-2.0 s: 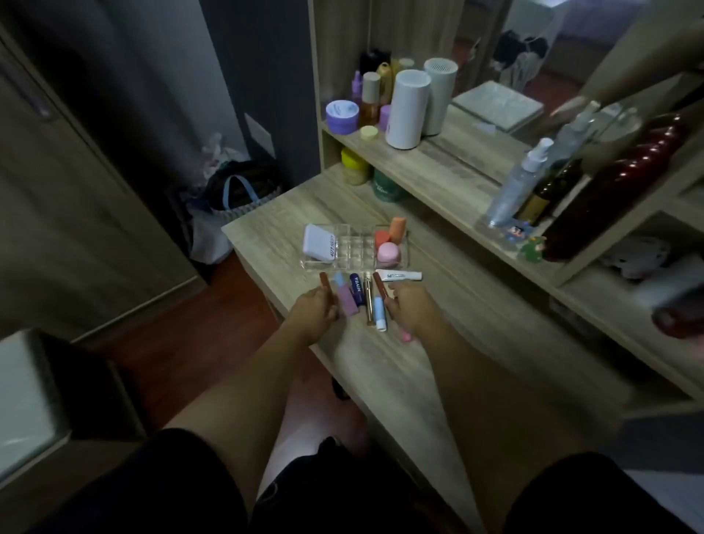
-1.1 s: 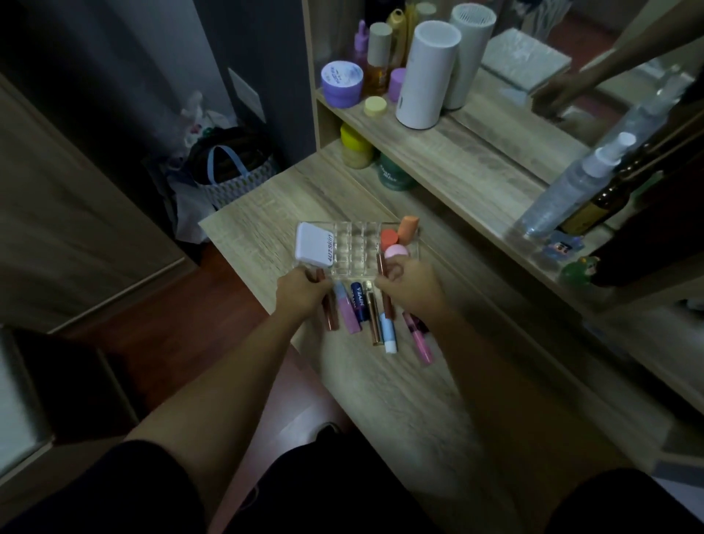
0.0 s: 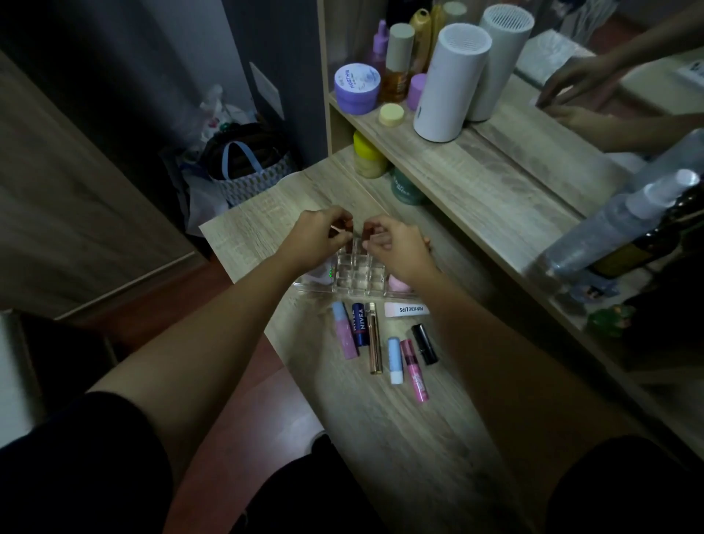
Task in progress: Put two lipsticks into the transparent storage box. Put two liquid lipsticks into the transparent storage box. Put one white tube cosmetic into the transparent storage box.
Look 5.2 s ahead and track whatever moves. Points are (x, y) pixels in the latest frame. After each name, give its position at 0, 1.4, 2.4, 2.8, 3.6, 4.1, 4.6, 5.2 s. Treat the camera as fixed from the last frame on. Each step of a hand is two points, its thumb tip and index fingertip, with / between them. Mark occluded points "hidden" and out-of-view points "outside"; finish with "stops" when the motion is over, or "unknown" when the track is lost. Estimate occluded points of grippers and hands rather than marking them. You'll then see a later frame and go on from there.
pink liquid lipstick with blue cap: (344, 329) (327, 338) (341, 247) (342, 249) (344, 252) stops
gold liquid lipstick with silver top: (374, 338) (376, 341) (384, 237) stops
white cosmetic tube: (406, 309) (406, 309) (406, 309) (406, 309) (406, 309) (406, 309) (410, 311) (422, 306)
left hand: (348, 233)/(349, 218) (335, 324)/(333, 317) (333, 243)/(341, 229) (338, 249)/(346, 231) (351, 256)/(344, 241) (396, 327)/(386, 316) (426, 388)/(400, 329) (418, 364)/(405, 340)
right hand: (368, 245)/(365, 226) (368, 317)/(379, 306) (394, 232)/(392, 205) (392, 235)/(386, 213) (388, 242)/(388, 219) (408, 283)/(412, 277) (426, 311)/(417, 302) (426, 318)/(423, 303)

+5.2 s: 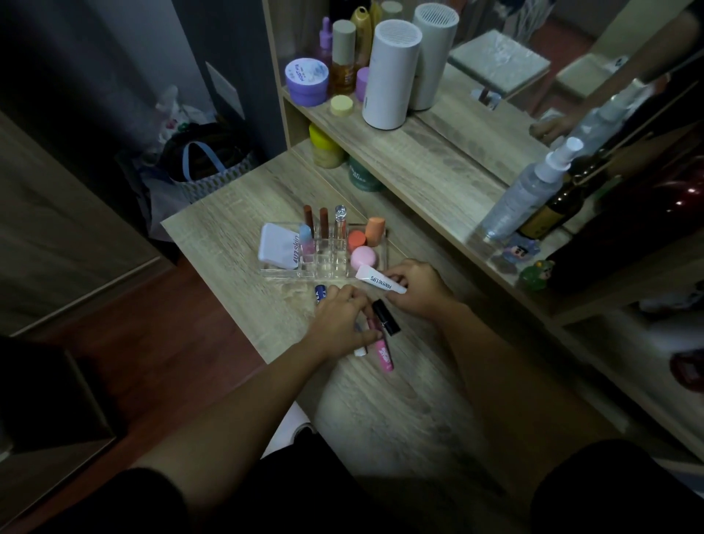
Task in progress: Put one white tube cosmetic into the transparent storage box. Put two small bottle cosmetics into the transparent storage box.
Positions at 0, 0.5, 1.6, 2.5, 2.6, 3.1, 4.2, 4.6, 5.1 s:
bright pink lip gloss: (381, 346) (330, 291) hidden hidden hidden (322, 237) stops
white cosmetic tube: (381, 281) (367, 253) (339, 242) stops
dark blue lip balm: (320, 294) (320, 294) (320, 294) (320, 294) (320, 294) (320, 294) (292, 251) (301, 256) (304, 255)
light blue lip balm: (360, 347) (360, 347) (360, 347) (360, 347) (360, 347) (360, 347) (323, 257) stops
left hand: (380, 333)/(368, 314) (320, 268)/(318, 255) (324, 235)/(321, 222) (324, 234)/(318, 221) (324, 233)/(319, 220) (320, 276)/(317, 275) (297, 257)/(296, 244) (302, 263)/(301, 250) (301, 264)/(298, 250)
right hand: (386, 293)/(382, 280) (358, 267)/(362, 251) (342, 248)/(345, 243) (346, 249)/(347, 239) (346, 250)/(347, 238) (350, 289)/(358, 286) (323, 264)/(326, 251) (323, 265)/(323, 251) (327, 269)/(328, 252)

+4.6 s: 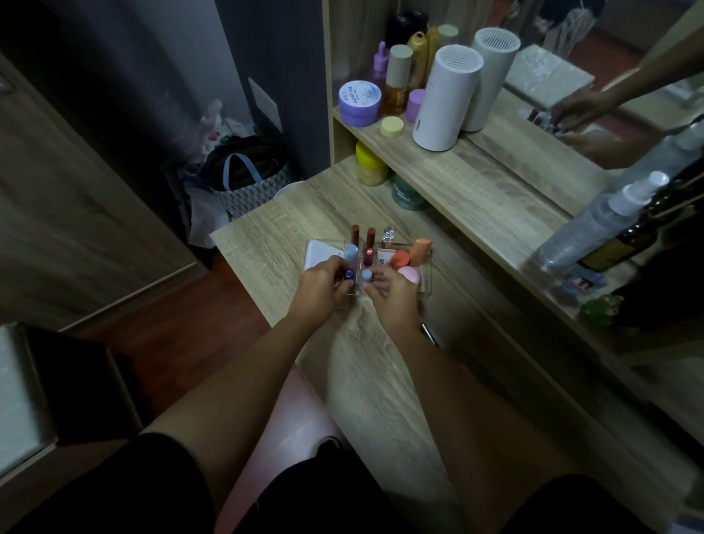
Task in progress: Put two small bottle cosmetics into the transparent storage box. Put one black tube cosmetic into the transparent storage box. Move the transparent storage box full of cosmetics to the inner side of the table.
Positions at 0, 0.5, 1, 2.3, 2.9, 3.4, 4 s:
black lipstick tube: (429, 335) (429, 335) (420, 329) (392, 274) (383, 276) stops
left hand: (348, 282)/(346, 268) (347, 283)/(343, 269) (365, 348)/(366, 317) (361, 351)/(361, 315) (361, 351)/(362, 315) (308, 298)/(296, 280) (316, 284)/(316, 256)
right hand: (368, 285)/(368, 270) (371, 289)/(372, 272) (411, 333)/(424, 316) (380, 277)/(388, 267) (376, 283)/(386, 269) (394, 302)/(428, 286) (395, 296)/(414, 270)

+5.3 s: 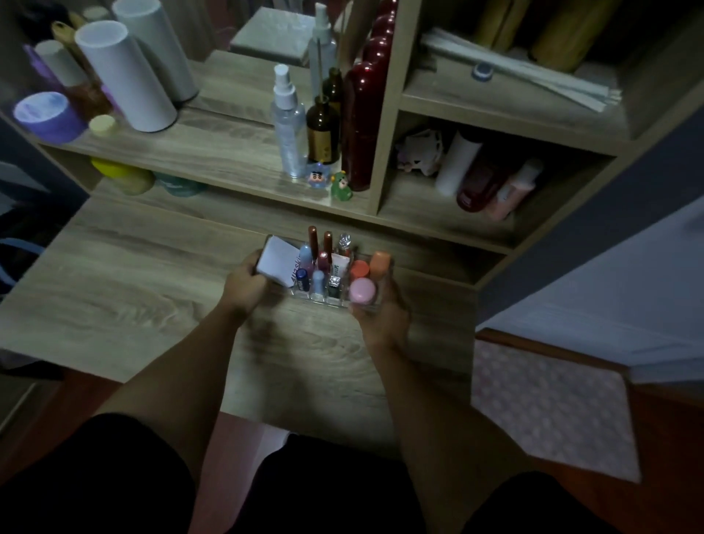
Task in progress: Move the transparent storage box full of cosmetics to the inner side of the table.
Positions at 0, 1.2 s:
slim brown lipstick: (313, 241) (335, 250)
slim brown lipstick: (328, 242) (349, 252)
pink liquid lipstick with blue cap: (306, 257) (326, 267)
gold liquid lipstick with silver top: (345, 244) (366, 254)
bright pink lip gloss: (323, 261) (344, 270)
white cosmetic tube: (340, 264) (359, 274)
dark blue lip balm: (303, 279) (322, 286)
light blue lip balm: (318, 283) (338, 290)
black lipstick tube: (334, 286) (353, 291)
transparent storage box: (323, 274) (347, 283)
left hand: (279, 279)/(275, 251) (296, 273)/(276, 261)
right hand: (349, 303)/(386, 272) (371, 314)/(409, 278)

